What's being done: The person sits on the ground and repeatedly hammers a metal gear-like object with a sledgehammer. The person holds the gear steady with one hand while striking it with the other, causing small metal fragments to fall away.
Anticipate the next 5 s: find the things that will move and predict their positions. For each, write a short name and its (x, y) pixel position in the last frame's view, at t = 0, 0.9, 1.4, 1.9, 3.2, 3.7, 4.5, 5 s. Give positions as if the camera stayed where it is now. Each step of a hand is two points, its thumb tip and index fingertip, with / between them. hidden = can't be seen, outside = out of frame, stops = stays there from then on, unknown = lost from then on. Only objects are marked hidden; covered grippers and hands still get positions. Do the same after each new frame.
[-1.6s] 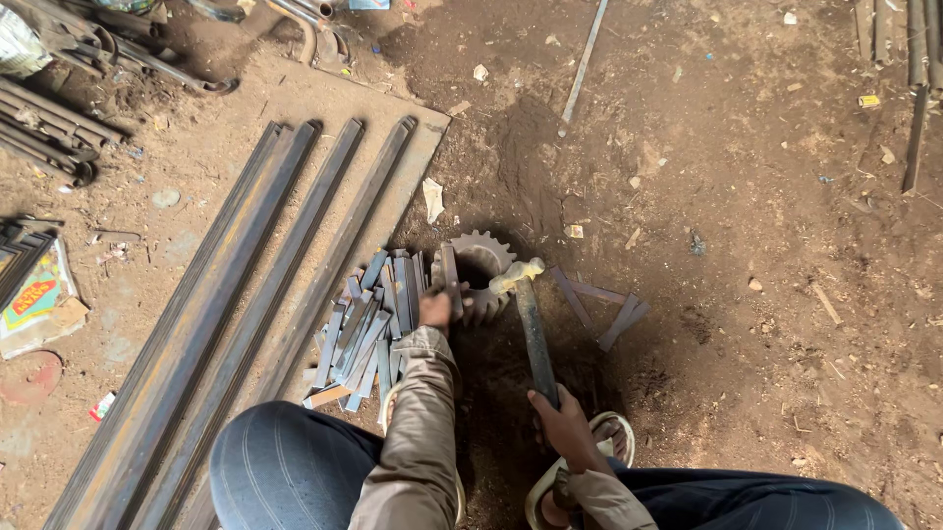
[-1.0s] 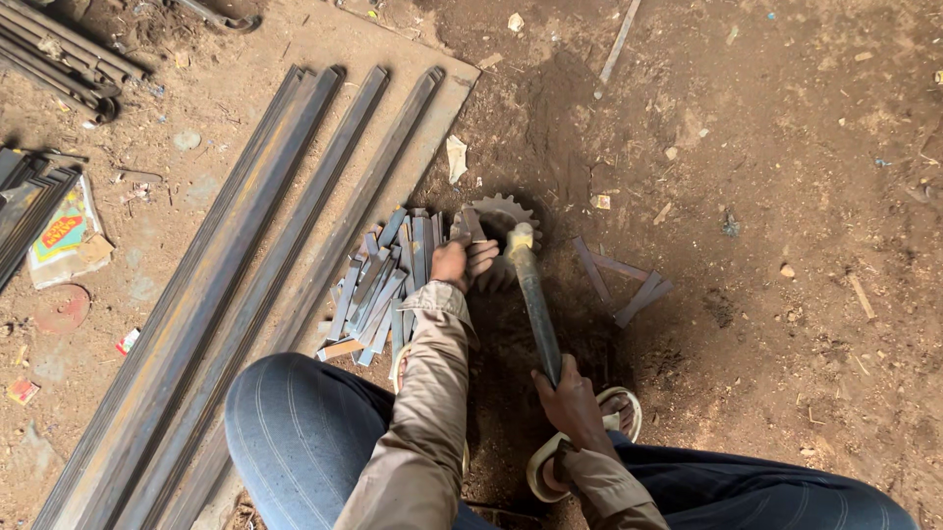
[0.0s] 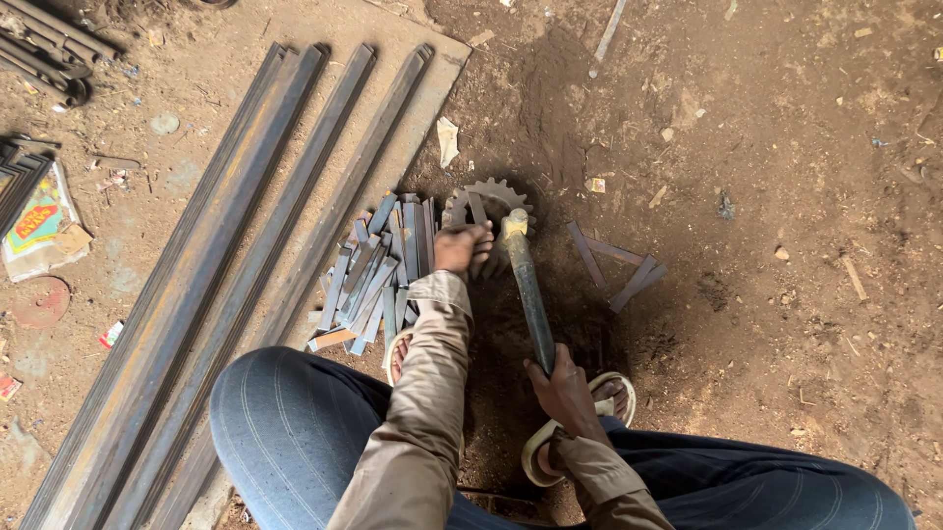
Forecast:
hammer with dark handle: (528, 284) (570, 248) (544, 269) (536, 280) (552, 263) (554, 271) (541, 320) (529, 318)
short flat metal strip: (477, 212) (488, 211) (487, 212) (484, 202) (488, 218) (495, 208) (534, 269) (534, 269)
left hand: (482, 224)/(486, 225) (491, 255)/(484, 261) (489, 256)/(478, 261) (478, 209)/(489, 231) (482, 234)/(489, 258) (497, 214)/(505, 234) (420, 306)/(418, 311) (441, 298)/(436, 303)
right hand: (528, 362)/(547, 358) (540, 347)/(549, 342) (529, 352)/(539, 354) (527, 356)/(541, 361) (546, 338)/(555, 341) (540, 338)/(549, 345) (551, 349)/(567, 334) (539, 339)/(551, 331)

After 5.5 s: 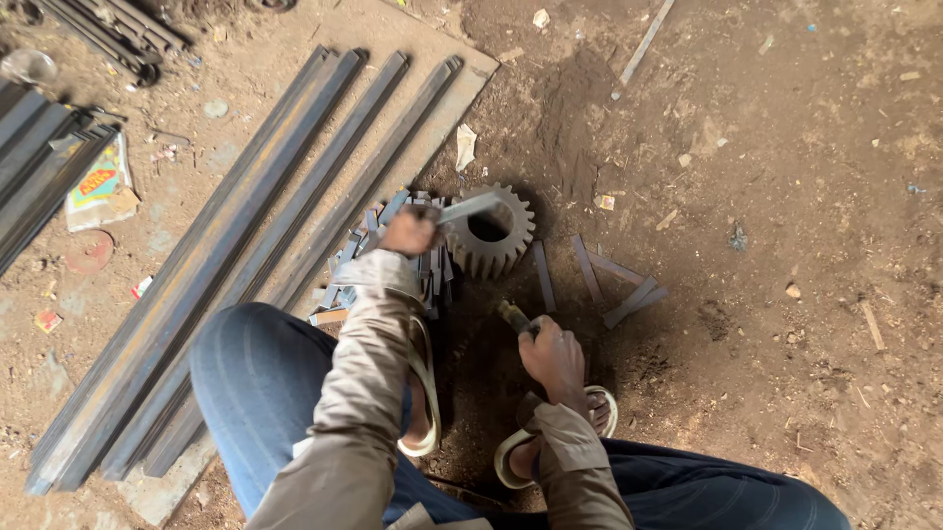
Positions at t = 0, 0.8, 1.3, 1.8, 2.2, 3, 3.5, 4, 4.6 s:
hammer with dark handle: (520, 321) (556, 349) (559, 347) (538, 253) (527, 186) (504, 165) (521, 295) stops
short flat metal strip: (466, 208) (501, 232) (477, 218) (481, 213) (480, 219) (468, 246) (470, 241) (494, 182) (463, 232)
left hand: (434, 220)/(440, 230) (507, 221)/(518, 233) (472, 245)/(458, 258) (474, 244)/(470, 257) (475, 250)/(475, 276) (466, 274)/(471, 291) (471, 268)/(473, 280) (472, 207)/(485, 210) (455, 235)/(474, 234)
right hand: (525, 334)/(536, 330) (565, 374)/(560, 392) (530, 376)/(542, 384) (502, 312)/(531, 296) (510, 292)/(543, 260) (494, 278)/(519, 244) (510, 357)/(538, 325) (512, 350)/(539, 326) (510, 344)/(538, 319)

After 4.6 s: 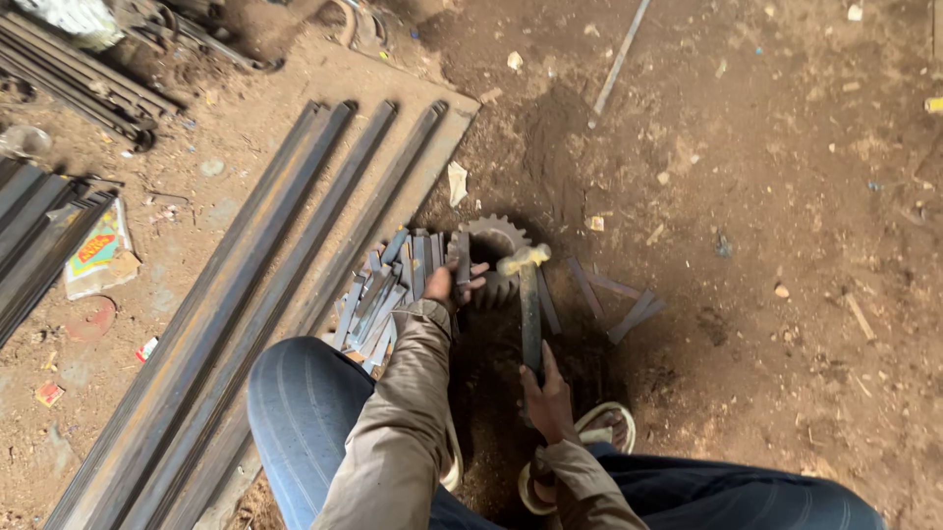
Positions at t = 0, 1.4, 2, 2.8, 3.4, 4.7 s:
hammer with dark handle: (530, 312) (526, 308) (527, 304) (532, 312) (548, 289) (542, 286)
short flat metal strip: (463, 261) (495, 243) stops
left hand: (456, 264)/(474, 261) (479, 263)/(467, 258) (488, 241)/(498, 239) (487, 279)/(486, 287) (496, 275)/(487, 285) (493, 243)/(505, 266)
right hand: (522, 366)/(546, 339) (516, 367)/(542, 340) (517, 366)/(541, 337) (522, 371)/(530, 380) (528, 356)/(542, 355) (541, 350)/(556, 341)

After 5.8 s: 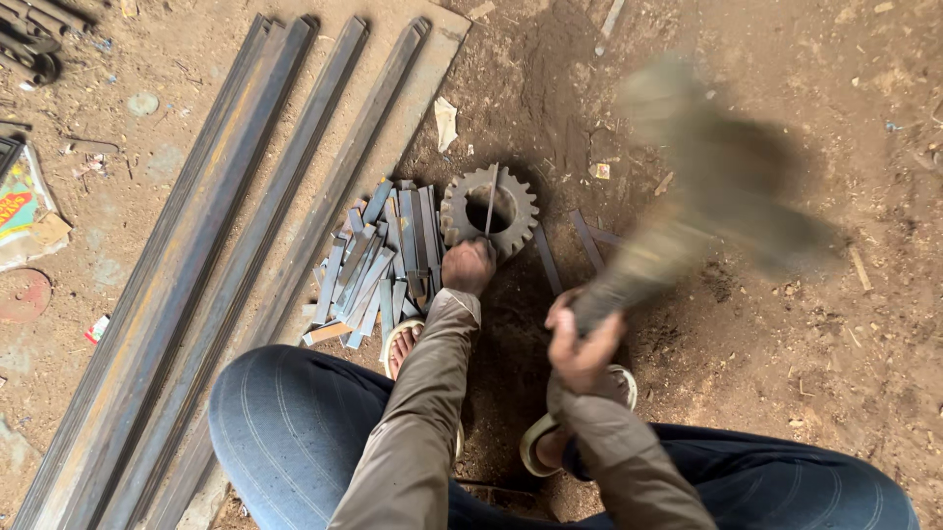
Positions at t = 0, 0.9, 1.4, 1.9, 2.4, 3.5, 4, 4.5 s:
hammer with dark handle: (663, 243) (538, 270) (547, 273) (547, 271) (537, 272) (549, 260) (544, 263) (534, 262)
short flat metal strip: (491, 200) (483, 195) (471, 211) (472, 205) (478, 198) (481, 210) (485, 189) (598, 220)
left hand: (491, 246)/(481, 252) (479, 201)/(490, 225) (471, 250)/(455, 252) (474, 226)/(483, 244) (485, 216)/(477, 224) (480, 241)/(477, 246) (482, 199)/(495, 220) (517, 202)/(508, 212)
right hand: (560, 311)/(577, 296) (534, 341)/(554, 312) (535, 344)/(547, 334) (531, 341)/(540, 337) (532, 351)/(548, 338) (540, 330)/(554, 315) (537, 335)/(549, 325) (526, 334)/(539, 325)

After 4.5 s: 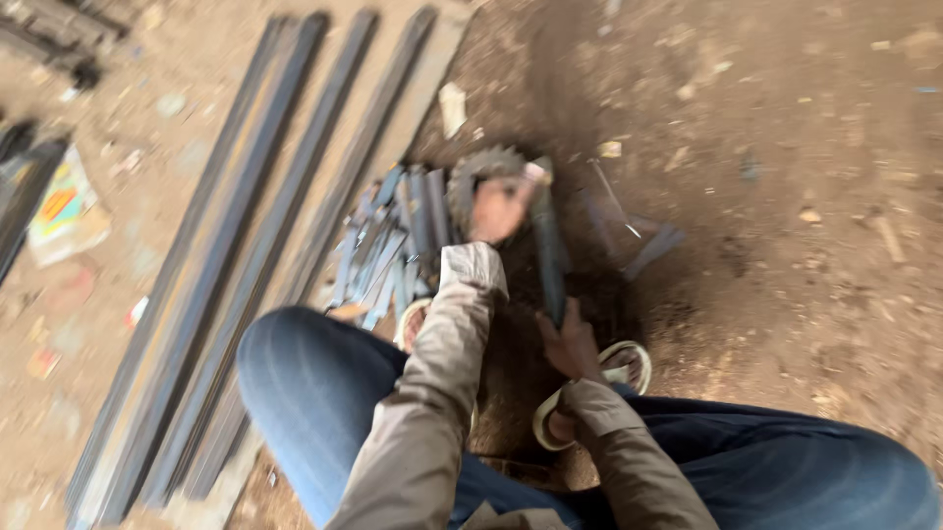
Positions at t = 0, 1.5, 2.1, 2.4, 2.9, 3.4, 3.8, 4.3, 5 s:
hammer with dark handle: (548, 243) (541, 246) (528, 248) (530, 242) (543, 238) (543, 237) (545, 240) (528, 235) (515, 234)
short flat metal strip: (616, 199) (605, 285) stops
short flat metal strip: hidden hidden (465, 199) (457, 190) (483, 172) (484, 155) (489, 177) (477, 181) (460, 187)
left hand: (529, 181)/(521, 193) (416, 223)/(414, 227) (453, 229)/(432, 227) (452, 218)/(459, 229) (472, 172)/(497, 192) (467, 199)/(449, 207) (492, 167)/(480, 144) (486, 187)/(481, 176) (457, 211)/(465, 215)
right hand: (540, 316)/(554, 307) (529, 317)/(542, 311) (520, 319)/(533, 316) (517, 312)/(529, 316) (531, 303)/(541, 325) (529, 303)/(542, 323) (529, 302)/(539, 314) (514, 300)/(523, 308) (501, 299)/(513, 317)

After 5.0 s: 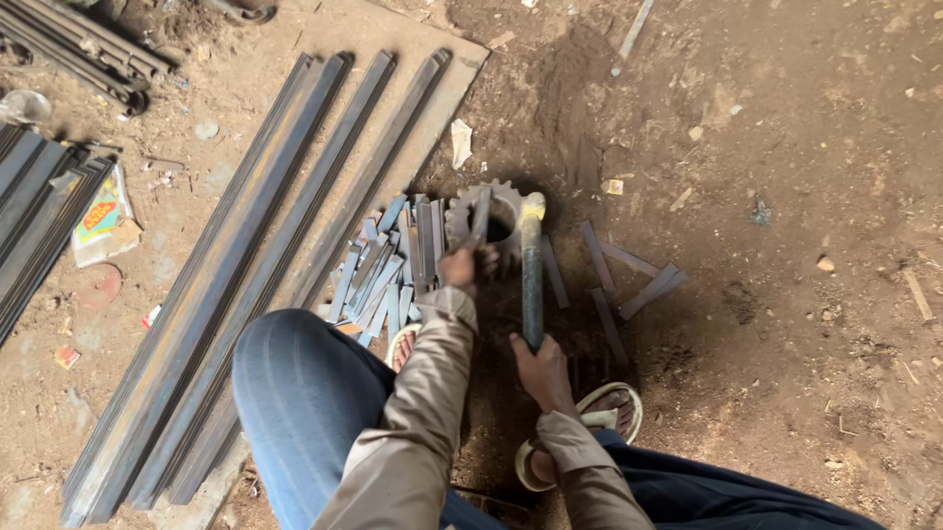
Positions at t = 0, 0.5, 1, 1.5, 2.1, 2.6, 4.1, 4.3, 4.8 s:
hammer with dark handle: (532, 269) (547, 267) (562, 268) (567, 246) (627, 180) (570, 271) (602, 110) (548, 149) (560, 268)
short flat metal strip: (480, 218) (505, 212) (508, 201) (512, 202) (509, 208) (507, 212) (485, 222) stops
left hand: (475, 241)/(483, 246) (508, 221)/(501, 230) (495, 238)/(491, 242) (500, 239)/(494, 251) (493, 252)/(490, 256) (506, 229)/(509, 246) (481, 241)/(470, 267) (481, 244)/(470, 267) (484, 237)/(489, 241)
right hand: (513, 335)/(523, 353) (533, 335)/(549, 341) (543, 337)/(552, 348) (540, 326)/(555, 320) (558, 278)/(579, 276) (556, 340)/(571, 348) (545, 261)/(551, 247) (518, 263)/(533, 257) (547, 342)/(561, 344)

